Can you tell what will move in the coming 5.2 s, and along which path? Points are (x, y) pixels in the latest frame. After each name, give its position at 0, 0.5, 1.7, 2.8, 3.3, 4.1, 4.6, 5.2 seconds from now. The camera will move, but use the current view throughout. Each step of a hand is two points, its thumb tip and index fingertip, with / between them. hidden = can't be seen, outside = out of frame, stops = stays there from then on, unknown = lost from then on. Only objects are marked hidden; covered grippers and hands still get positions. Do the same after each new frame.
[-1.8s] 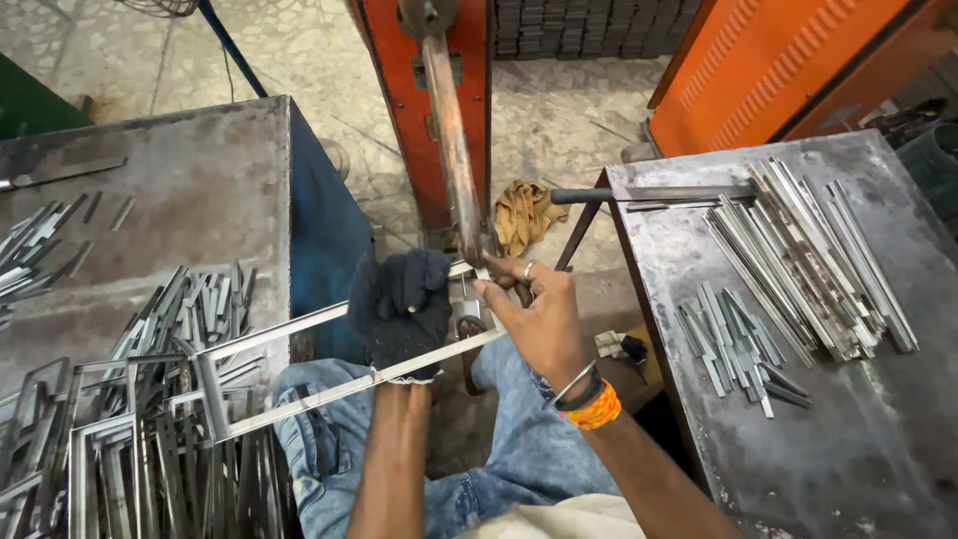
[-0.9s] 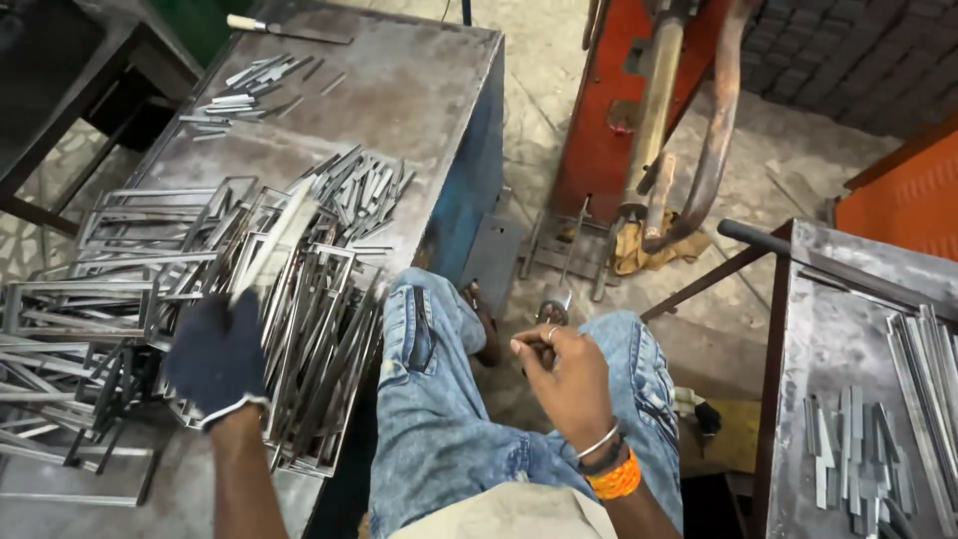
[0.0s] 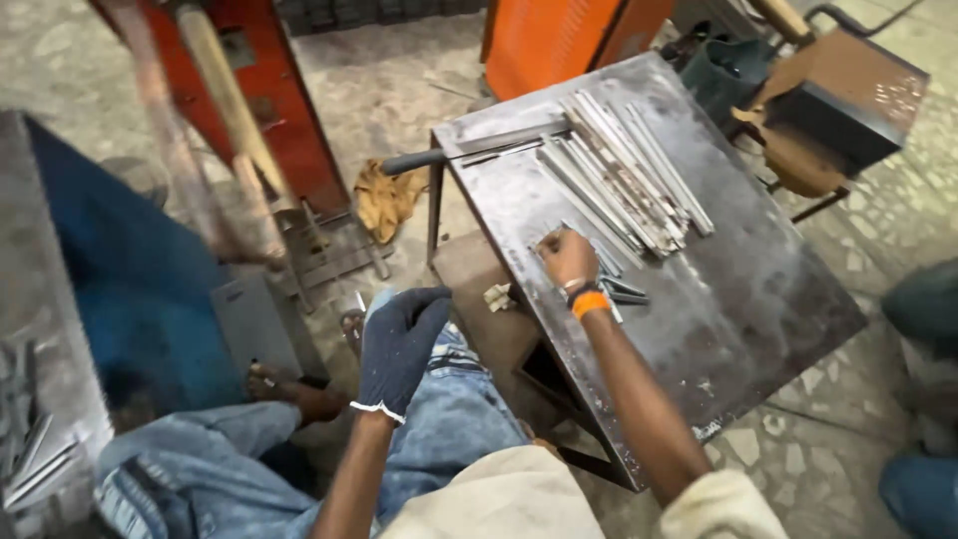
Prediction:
long metal strip: hidden hidden (474, 269) (147, 391) (116, 386) (102, 386) (255, 344) (548, 266)
short metal strip: hidden hidden hidden (319, 290) (291, 277) (288, 284) (395, 267) hidden
left hand: (442, 308)/(443, 296) (486, 293)/(487, 284) (483, 240)/(488, 232) (230, 330)/(222, 317) (199, 314)/(194, 304) (201, 313)/(197, 305) (233, 369)/(232, 350) (386, 322)/(379, 315)
right hand: (538, 248)/(543, 246) (606, 227)/(606, 226) (557, 249)/(556, 249) (312, 299)/(308, 267) (280, 284)/(283, 258) (289, 280)/(286, 253) (388, 276)/(408, 231) (522, 265)/(524, 252)

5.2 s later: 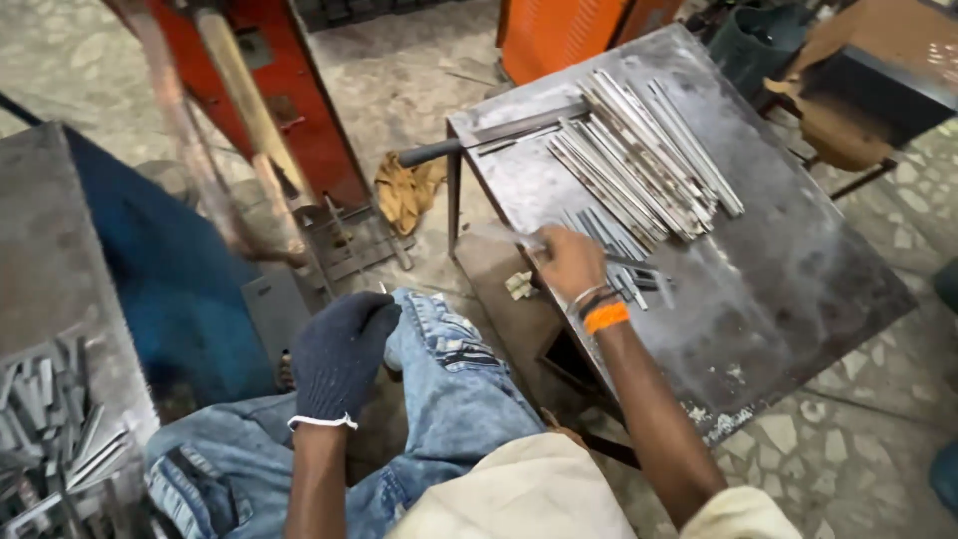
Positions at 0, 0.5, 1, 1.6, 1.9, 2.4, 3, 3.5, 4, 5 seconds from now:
long metal strip: (561, 252) (575, 248) (477, 264) (421, 216) (418, 218) (421, 212) (426, 216) (369, 315) (357, 316) (232, 385)
short metal strip: hidden hidden hidden (555, 221) (550, 221) (548, 213) (552, 209) (489, 243) (490, 302) (372, 472)
short metal strip: hidden hidden (420, 288) (283, 266) (282, 264) (284, 264) (307, 299) (212, 345) (230, 271) (156, 241)
left hand: (396, 309)/(390, 303) (485, 284)/(479, 276) (379, 282)/(393, 270) (289, 272)/(240, 239) (286, 266)/(273, 251) (286, 261)/(285, 253) (279, 295)/(267, 267) (365, 311)/(388, 295) (361, 309)/(370, 297) (233, 374)/(196, 334)
right hand: (535, 251)/(536, 238) (560, 245)/(573, 243) (448, 281)/(458, 248) (366, 242)/(358, 216) (367, 241)/(360, 219) (363, 237)/(357, 215) (380, 237)/(372, 221) (430, 321)/(422, 335) (595, 201)/(602, 199) (422, 266)/(418, 216)

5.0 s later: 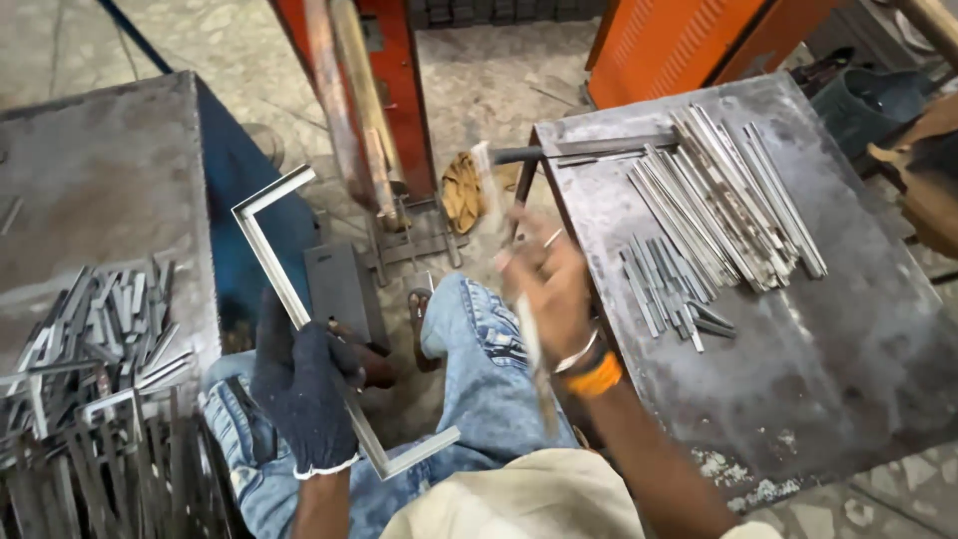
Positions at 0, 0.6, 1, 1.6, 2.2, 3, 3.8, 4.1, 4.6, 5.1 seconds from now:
long metal strip: (311, 337) (350, 374) (352, 374) (356, 354) (523, 255) (523, 264) (534, 261) (490, 319) (343, 381) (307, 382)
short metal strip: (422, 451) (439, 505) (441, 506) (450, 487) (648, 190) (644, 200) (657, 193) hidden hidden hidden
short metal strip: (275, 190) (340, 214) (343, 215) (335, 209) (396, 242) (397, 241) (404, 243) (359, 307) (174, 397) (142, 394)
long rusty metal strip: (516, 284) (435, 338) (434, 340) (432, 328) (522, 180) (519, 186) (527, 180) (480, 241) (317, 305) (286, 306)
left hand: (316, 327)/(289, 283) (350, 353)/(323, 309) (353, 353)/(333, 315) (358, 344)/(340, 304) (392, 237)/(337, 226) (403, 230)/(385, 208) (413, 241)/(377, 204) (472, 289)/(465, 267) (407, 276)/(416, 264) (252, 268)/(302, 319)
right hand: (503, 262)/(508, 212) (421, 326)/(420, 270) (420, 328)/(421, 267) (418, 313)/(416, 252) (473, 205)/(462, 185) (466, 211)/(445, 190) (469, 212)/(453, 199) (429, 252)/(407, 243) (447, 290)/(461, 227) (423, 283)/(429, 234)

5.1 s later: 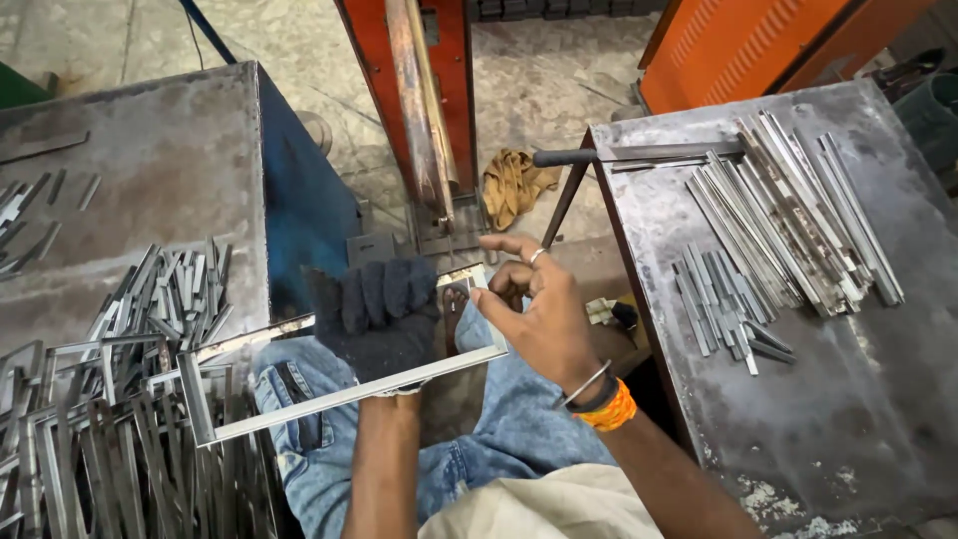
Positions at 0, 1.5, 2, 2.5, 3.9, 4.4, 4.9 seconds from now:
long metal strip: (355, 392) (315, 343) (327, 351) (242, 408) hidden hidden hidden
short metal strip: (196, 398) (150, 354) (166, 363) (40, 417) hidden hidden hidden
long rusty metal strip: (337, 313) (288, 269) (300, 278) (222, 318) hidden hidden hidden
left hand: (306, 273)/(351, 326) (270, 222)/(314, 277) (280, 232)/(323, 288) (262, 265)/(295, 319) (596, 320)/(594, 305) (577, 334)/(575, 320) (605, 271)/(613, 259)
right hand: (475, 295)/(483, 244) (437, 239)/(443, 219) (447, 249)/(458, 205) (424, 298)/(449, 262) (676, 266)/(677, 265) (729, 255)/(734, 256) (618, 319)/(619, 315)

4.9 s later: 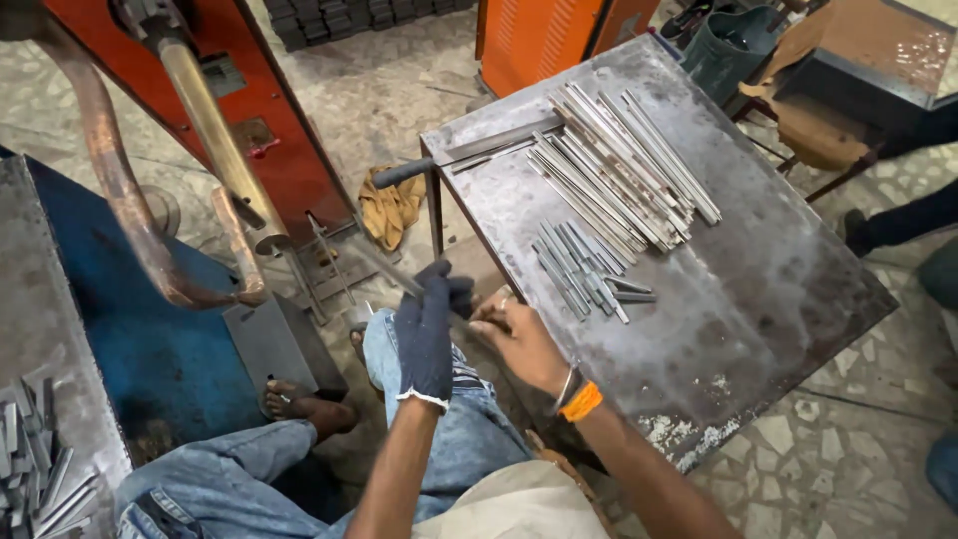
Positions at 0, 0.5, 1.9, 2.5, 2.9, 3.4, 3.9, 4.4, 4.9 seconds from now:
long metal strip: (434, 299) (397, 329) (194, 426) (72, 446) (70, 441) (73, 419) (75, 414) (91, 407) (225, 383)
short metal strip: hidden hidden (373, 317) (275, 323) (259, 316) (252, 307) (253, 303) (261, 308) (361, 302)
left hand: (433, 282)/(447, 266) (416, 300)/(420, 286) (261, 370)/(259, 354) (173, 374)/(168, 361) (170, 365)/(159, 352) (165, 347)/(158, 340) (169, 345)/(164, 336) (170, 344)/(167, 333) (209, 400)/(210, 386)
right hand: (484, 317)/(486, 311) (570, 234)/(576, 233) (368, 331)/(383, 321) (259, 343)/(267, 301) (241, 331)/(247, 300) (230, 318)/(242, 290) (233, 313)/(244, 287) (240, 319)/(253, 289) (343, 319)/(368, 244)

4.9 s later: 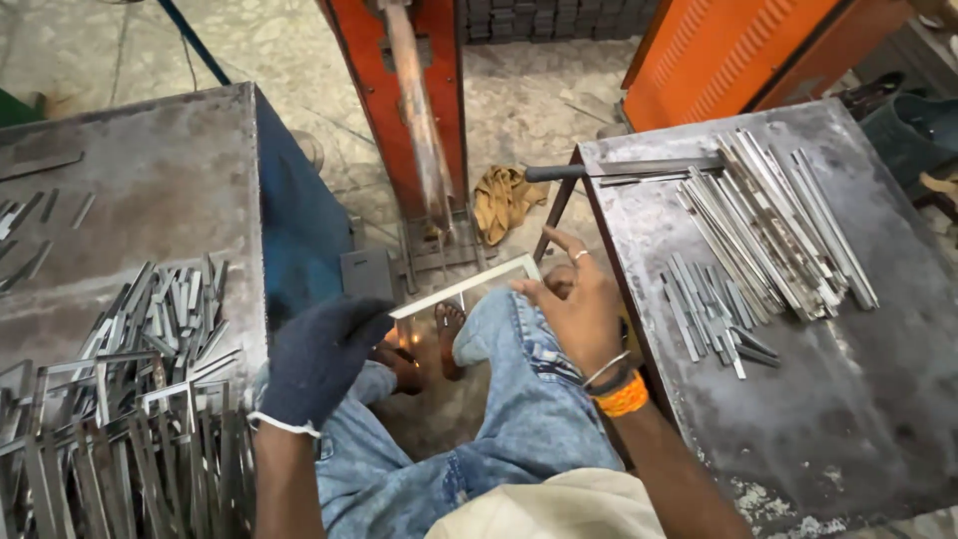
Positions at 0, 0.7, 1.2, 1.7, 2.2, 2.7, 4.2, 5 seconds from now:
long metal strip: (401, 311) (677, 309) (682, 300) (600, 301) (572, 251) (566, 235) (572, 221) (564, 239)
short metal strip: (534, 274) hidden hidden hidden (705, 302) (702, 269) (711, 247) (698, 255)
short metal strip: hidden hidden hidden (557, 280) (407, 268) (431, 250) (430, 249) (438, 283)
left hand: (386, 322)/(384, 311) (536, 313)/(531, 283) (560, 324)/(561, 297) (567, 292)/(572, 276) (415, 277)/(400, 254) (438, 259)/(420, 229) (435, 248)/(429, 238) (455, 281)/(395, 243)
right hand: (514, 285)/(550, 223) (656, 304)/(666, 298) (661, 278)/(675, 276) (571, 304)/(564, 295) (530, 258)/(529, 221) (517, 246)/(508, 210) (514, 240)/(514, 217) (518, 253)/(519, 237)

